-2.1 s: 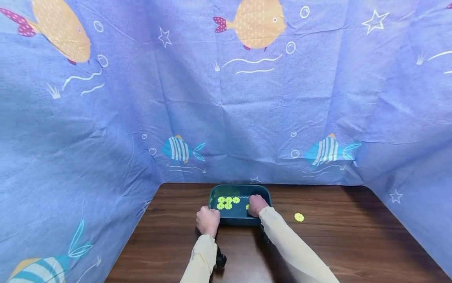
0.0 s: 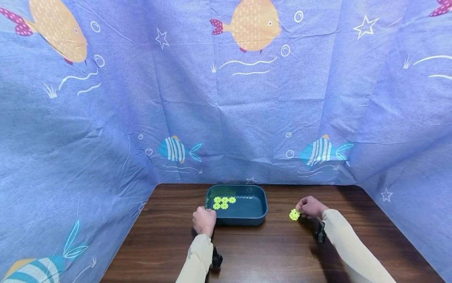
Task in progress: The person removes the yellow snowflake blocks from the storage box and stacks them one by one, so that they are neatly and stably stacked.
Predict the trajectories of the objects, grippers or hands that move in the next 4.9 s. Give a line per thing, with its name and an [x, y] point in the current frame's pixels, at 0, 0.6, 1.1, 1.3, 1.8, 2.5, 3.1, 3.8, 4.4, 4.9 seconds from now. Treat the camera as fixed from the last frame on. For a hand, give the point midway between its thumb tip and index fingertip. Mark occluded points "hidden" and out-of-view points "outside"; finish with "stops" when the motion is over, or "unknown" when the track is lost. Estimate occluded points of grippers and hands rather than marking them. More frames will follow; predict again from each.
yellow snowflake block: [225, 206] [225, 206] [225, 206] [225, 206] [225, 206] [225, 206] [225, 206] [229, 206] [248, 209] [247, 208]
right hand: [301, 213] [298, 214] [296, 215] [292, 216] [293, 219] [294, 218] [276, 191] [229, 211] [248, 211] [250, 212]

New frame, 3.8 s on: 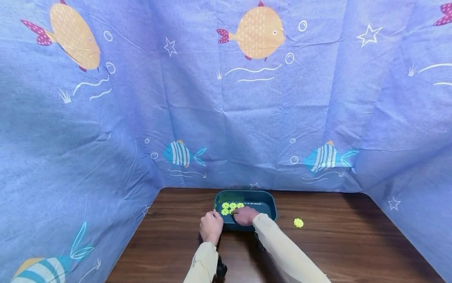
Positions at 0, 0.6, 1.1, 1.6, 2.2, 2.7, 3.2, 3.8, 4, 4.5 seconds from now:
yellow snowflake block: [233, 211] [251, 215] [251, 214] [251, 214] [277, 191] [299, 204] [299, 220] stops
right hand: [233, 216] [252, 217] [254, 218] [252, 214] [279, 191] [302, 203] [303, 219] [304, 221] [303, 222] [298, 225]

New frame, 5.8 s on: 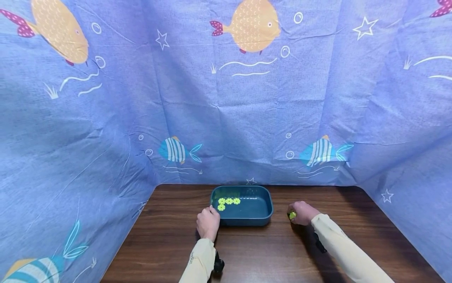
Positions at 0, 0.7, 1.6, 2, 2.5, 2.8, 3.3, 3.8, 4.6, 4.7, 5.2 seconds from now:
yellow snowflake block: [237, 201] [237, 201] [236, 202] [244, 205] [248, 206] [248, 209] [250, 212] [266, 188] [294, 211] stops
right hand: [293, 220] [285, 203] [234, 205] [246, 214] [250, 209] [252, 211] [253, 211] [268, 188] [299, 211] stops

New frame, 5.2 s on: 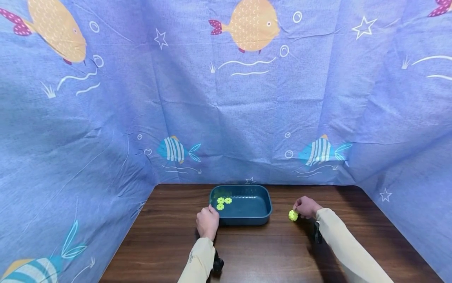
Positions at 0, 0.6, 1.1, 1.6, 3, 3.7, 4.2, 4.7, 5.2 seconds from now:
yellow snowflake block: [228, 200] [228, 200] [228, 200] [228, 200] [228, 200] hidden hidden hidden [251, 205]
right hand: [298, 213] [292, 219] [292, 219] [291, 218] [228, 205] [252, 211] [252, 207] [253, 211] [250, 204]

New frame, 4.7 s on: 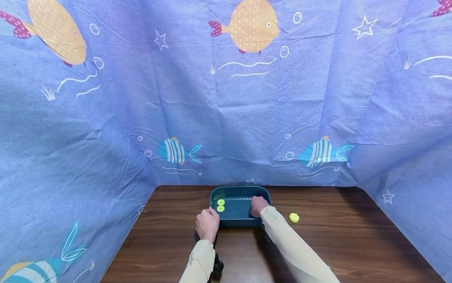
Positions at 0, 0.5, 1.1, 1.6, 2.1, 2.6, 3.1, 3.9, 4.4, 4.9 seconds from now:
yellow snowflake block: hidden [252, 207] [290, 198] [295, 211] [294, 215] stops
right hand: [254, 213] [251, 205] [292, 198] [300, 211] [301, 216] [294, 218] [292, 221] [289, 219] [270, 191] [228, 208]

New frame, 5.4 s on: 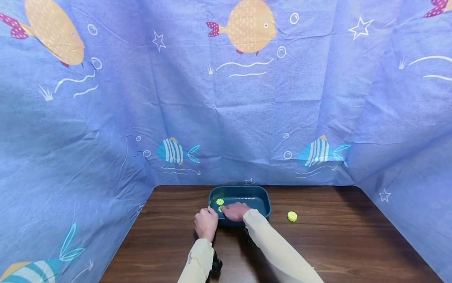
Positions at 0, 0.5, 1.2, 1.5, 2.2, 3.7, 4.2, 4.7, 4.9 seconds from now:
yellow snowflake block: [222, 208] [248, 208] [249, 210] [249, 210] [263, 192] [293, 215] stops
right hand: [222, 211] [248, 212] [251, 212] [251, 213] [265, 193] [296, 213] [292, 219] stops

